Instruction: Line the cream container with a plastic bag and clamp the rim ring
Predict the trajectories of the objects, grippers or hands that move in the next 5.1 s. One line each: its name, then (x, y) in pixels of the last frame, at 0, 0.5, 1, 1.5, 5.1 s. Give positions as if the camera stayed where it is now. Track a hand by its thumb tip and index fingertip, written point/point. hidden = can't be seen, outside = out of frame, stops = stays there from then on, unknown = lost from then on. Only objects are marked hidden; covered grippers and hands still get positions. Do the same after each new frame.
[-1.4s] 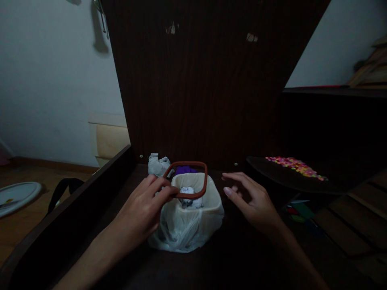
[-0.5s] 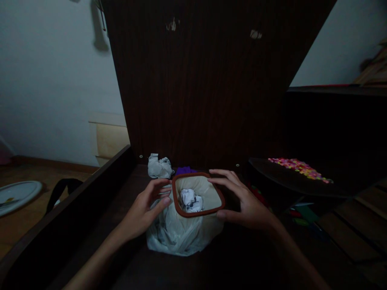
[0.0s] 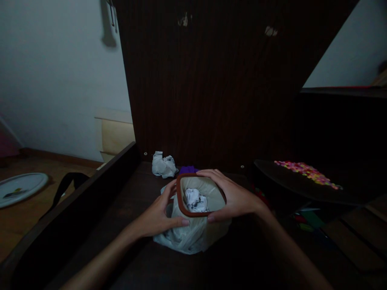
brown rim ring: (201, 195) (205, 193) (205, 194) (206, 196) (234, 212)
cream container: (199, 207) (201, 207) (202, 206) (203, 207) (231, 221)
white plastic bag: (193, 217) (196, 218) (195, 217) (197, 217) (230, 221)
left hand: (189, 224)/(182, 179) (193, 232)/(182, 174) (194, 214)/(193, 175) (196, 216)/(193, 180) (219, 241)/(226, 204)
right hand: (207, 223)/(195, 175) (208, 221)/(199, 173) (208, 224)/(198, 175) (214, 224)/(207, 173) unknown

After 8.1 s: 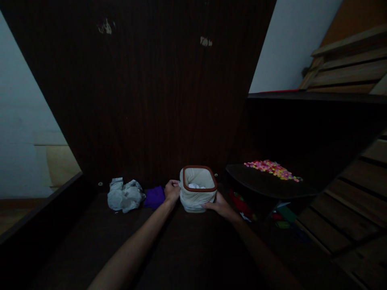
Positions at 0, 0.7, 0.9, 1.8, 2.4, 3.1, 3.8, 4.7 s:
left hand: (178, 179)/(176, 178) (167, 176)/(167, 176) (151, 188)/(153, 188) (141, 269)/(152, 237) stops
right hand: (201, 205)/(202, 186) (200, 207)/(206, 184) (203, 223)/(206, 202) (162, 266)/(157, 236) (168, 269)/(163, 240) (168, 267)/(164, 237) stops

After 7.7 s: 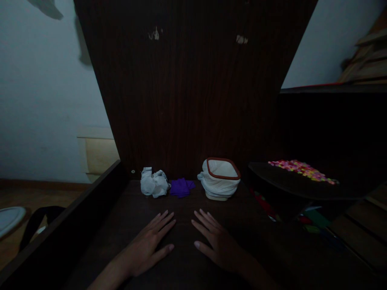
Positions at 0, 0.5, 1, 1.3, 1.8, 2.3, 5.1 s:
brown rim ring: (223, 168) (223, 168) (223, 168) (223, 168) (223, 169) (219, 184) (178, 233)
cream container: (220, 180) (220, 180) (220, 180) (220, 180) (220, 182) (216, 197) hidden
white plastic bag: (219, 180) (219, 180) (219, 180) (219, 180) (216, 181) (213, 197) hidden
right hand: (196, 246)/(190, 222) (196, 246)/(190, 222) (197, 242)/(191, 221) (210, 203)/(204, 189) (221, 180)/(217, 178) (218, 197)/(212, 197) (187, 286)/(177, 206)

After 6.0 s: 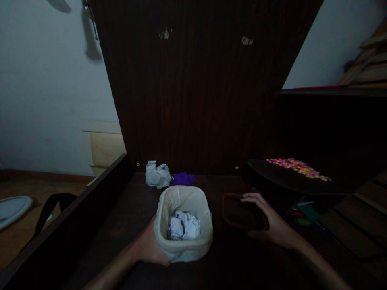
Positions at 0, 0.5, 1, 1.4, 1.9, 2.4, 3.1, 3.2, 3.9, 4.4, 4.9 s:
brown rim ring: (244, 212) (240, 220) (239, 224) stops
cream container: hidden (185, 225) (183, 234) stops
white plastic bag: hidden (182, 223) (181, 224) (176, 226) (177, 230) (176, 229) (181, 209) (182, 202) (185, 200) (183, 202) (184, 197)
right hand: (246, 233)/(240, 204) (248, 254)/(232, 209) (220, 242)/(212, 222) (205, 242)/(201, 223) (220, 235)/(214, 209) (217, 239)/(217, 208) (225, 220)/(217, 225) (228, 207)/(225, 220) (218, 181)/(220, 191) (215, 193)/(209, 207) (210, 182)/(212, 176)

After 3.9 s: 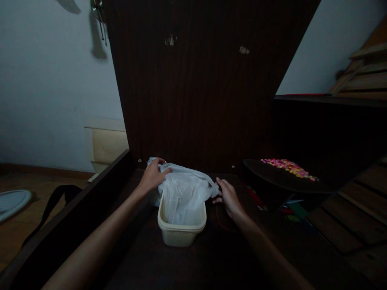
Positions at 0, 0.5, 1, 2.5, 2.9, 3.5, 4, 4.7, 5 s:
white plastic bag: (184, 193) (183, 194) (183, 191) (194, 188) (199, 181) (203, 179) (199, 195) (202, 200) (205, 196)
left hand: (171, 165)/(166, 164) (158, 178)/(153, 198) (156, 175)/(166, 180) (189, 155)/(188, 154) (206, 193)/(208, 173) (202, 181)/(209, 170) (200, 192)/(204, 178) (186, 229)/(184, 181) (188, 228)/(181, 178)
right hand: (215, 176)/(217, 186) (212, 186)/(205, 199) (208, 177)/(209, 172) (204, 157)/(204, 158) (214, 155)/(208, 154) (215, 185)/(199, 161) (205, 182)/(196, 174) (204, 181)/(198, 186) (208, 166)/(209, 170)

